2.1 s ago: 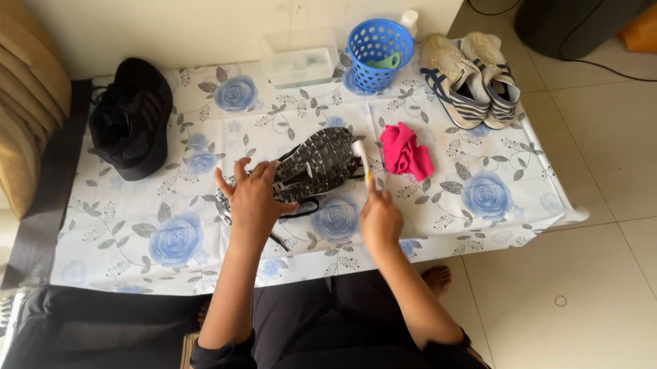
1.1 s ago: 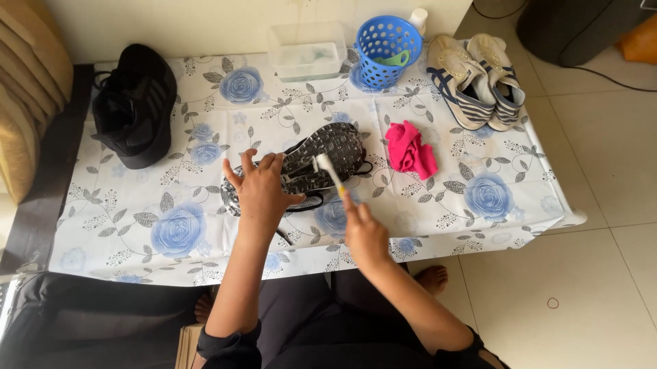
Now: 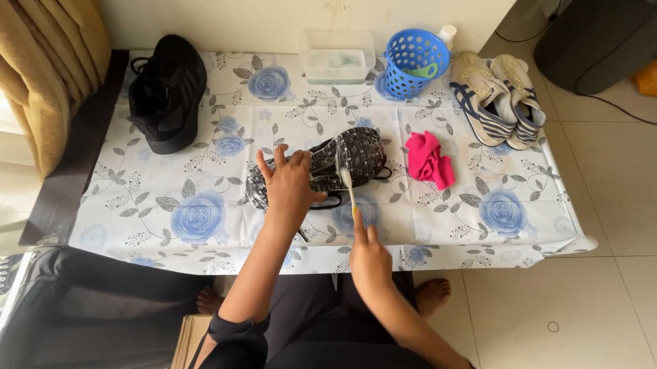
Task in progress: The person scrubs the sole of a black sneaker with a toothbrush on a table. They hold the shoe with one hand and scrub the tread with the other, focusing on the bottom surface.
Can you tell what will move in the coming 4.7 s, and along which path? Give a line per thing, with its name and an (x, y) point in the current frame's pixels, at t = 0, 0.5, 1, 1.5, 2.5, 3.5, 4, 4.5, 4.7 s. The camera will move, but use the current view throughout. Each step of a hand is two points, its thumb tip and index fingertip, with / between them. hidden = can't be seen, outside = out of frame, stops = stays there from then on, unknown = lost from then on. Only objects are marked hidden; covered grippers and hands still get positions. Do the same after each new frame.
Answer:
white and yellow toothbrush: (353, 200) (361, 206) (365, 200) (367, 177) (357, 151) (379, 191) (383, 193) (391, 187) (383, 162)
right hand: (360, 244)/(358, 211) (370, 245)/(368, 218) (375, 238)/(370, 212) (377, 213)/(373, 187) (370, 188)/(363, 159) (388, 225)/(384, 201) (392, 226)/(388, 203) (398, 220)/(396, 196) (390, 191)/(387, 169)

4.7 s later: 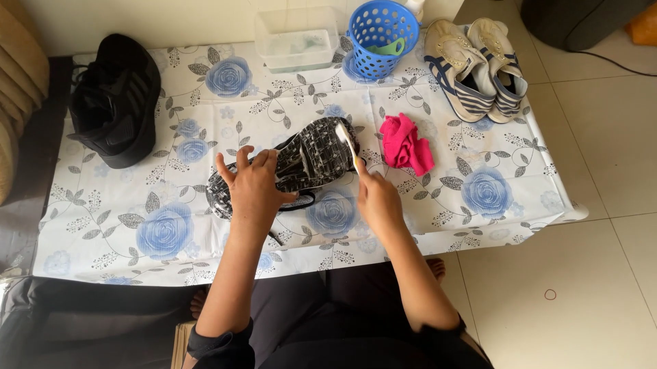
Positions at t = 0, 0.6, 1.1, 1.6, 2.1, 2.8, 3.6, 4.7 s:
white and yellow toothbrush: (353, 154) (360, 143) (380, 169) (362, 173) (357, 187) (367, 164) (335, 196) (297, 204)
left hand: (300, 199)/(272, 158) (301, 200)/(272, 159) (300, 200)/(271, 159) (300, 200)/(273, 160) (300, 200)/(272, 160) (300, 200)/(272, 159) (294, 198)/(272, 159) (283, 214)/(255, 167)
right hand: (363, 184)/(358, 160) (364, 169)/(363, 150) (385, 202)/(384, 178) (371, 203)/(366, 181) (366, 221)/(364, 198) (373, 186)/(371, 168) (347, 231)/(342, 205) (318, 240)/(304, 214)

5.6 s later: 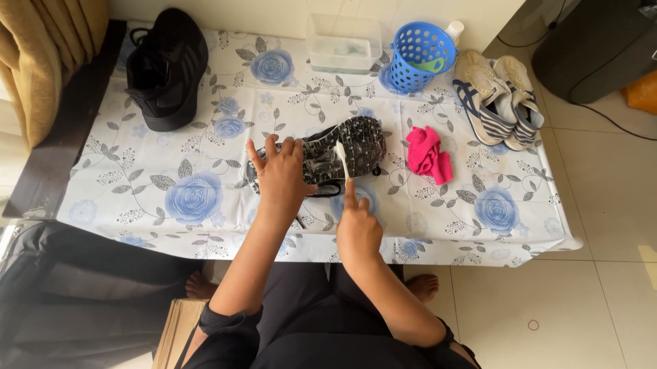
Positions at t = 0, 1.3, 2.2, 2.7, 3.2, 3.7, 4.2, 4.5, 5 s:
white and yellow toothbrush: (346, 171) (346, 147) (364, 169) (386, 180) (396, 162) (404, 169) (403, 168) (371, 175) (385, 170)
left hand: (314, 195)/(296, 148) (314, 192)/(295, 147) (316, 192)/(296, 147) (322, 192)/(296, 147) (323, 188)/(308, 144) (336, 185)/(309, 145) (325, 170)/(309, 134) (328, 169)/(305, 141) (309, 163)/(287, 130)
right hand: (350, 215)/(351, 183) (354, 180)/(349, 153) (370, 203)/(366, 179) (388, 211)/(390, 190) (393, 185)/(396, 168) (405, 198)/(409, 175) (404, 200)/(402, 183) (382, 210)/(377, 186) (388, 204)/(389, 183)

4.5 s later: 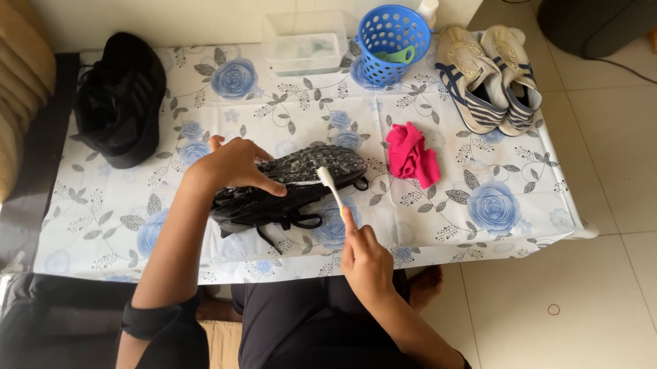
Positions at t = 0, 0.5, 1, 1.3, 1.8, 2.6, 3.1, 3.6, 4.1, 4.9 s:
black sneaker: (285, 188) (274, 190) (263, 193) (263, 203) (274, 206) (261, 163) (264, 156) (276, 169) stops
white and yellow toothbrush: (338, 198) (355, 188) (283, 198) (274, 222) (327, 203) (286, 181) (277, 179) (307, 153) (296, 169) (320, 137)
left hand: (288, 198)/(266, 166) (270, 192)/(245, 156) (224, 213)/(208, 190) (243, 241)/(231, 229) (253, 254)/(219, 195) (256, 224)/(226, 184) (264, 214)/(238, 172) (251, 221)/(248, 187) (248, 222)/(246, 189) (257, 224)/(247, 189)
right hand: (354, 234)/(344, 211) (363, 224)/(359, 203) (298, 239)/(289, 225) (298, 262)/(284, 243) (342, 239)/(340, 235) (307, 212)/(293, 189) (297, 208)/(284, 188) (331, 195)/(317, 160) (319, 202)/(304, 172) (336, 172)/(327, 140)

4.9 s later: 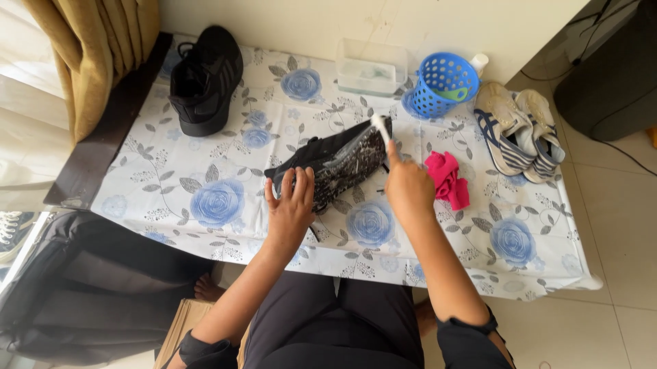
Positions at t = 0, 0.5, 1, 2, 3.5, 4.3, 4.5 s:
black sneaker: (333, 164) (331, 163) (333, 167) (330, 171) (332, 163) (340, 178) (340, 178)
white and yellow toothbrush: (387, 141) (372, 152) (314, 198) (314, 197) (341, 183) (367, 197) (383, 188)
left hand: (301, 212)/(306, 175) (307, 219)/(307, 174) (299, 207)/(289, 192) (298, 215)/(276, 173) (298, 208)/(306, 169) (313, 223)/(304, 166) (316, 223)/(304, 168)
right hand: (394, 173)/(391, 146) (377, 186)/(379, 159) (337, 230)/(324, 217) (335, 227)/(328, 220) (355, 215)/(349, 195) (379, 236)/(371, 226) (391, 218)/(387, 197)

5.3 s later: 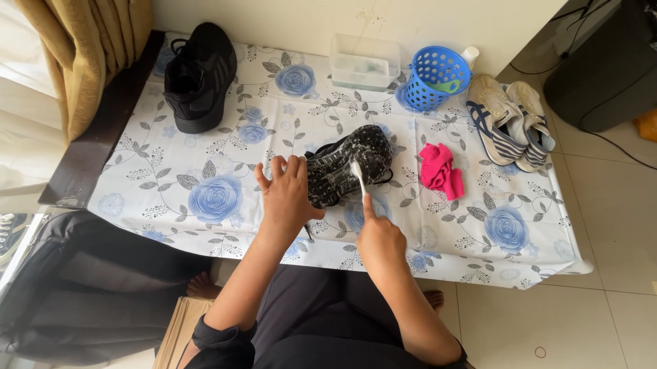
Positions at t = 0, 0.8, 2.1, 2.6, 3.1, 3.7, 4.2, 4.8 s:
black sneaker: (335, 169) (335, 169) (321, 161) (314, 157) (343, 173) (333, 159) (331, 160) (338, 160)
white and yellow toothbrush: (362, 188) (347, 199) (345, 188) (346, 169) (358, 161) (318, 170) (345, 153) (390, 145)
left hand: (324, 219)/(299, 168) (323, 218)/(299, 167) (312, 186)/(286, 149) (305, 172)/(276, 145) (324, 176)/(310, 156) (290, 175)/(280, 154) stops
right hand: (367, 232)/(368, 197) (361, 240)/(354, 208) (354, 224)/(352, 198) (354, 200)/(351, 176) (367, 194)/(363, 172) (334, 204)/(324, 175) (352, 190)/(352, 160) (387, 179)/(386, 163)

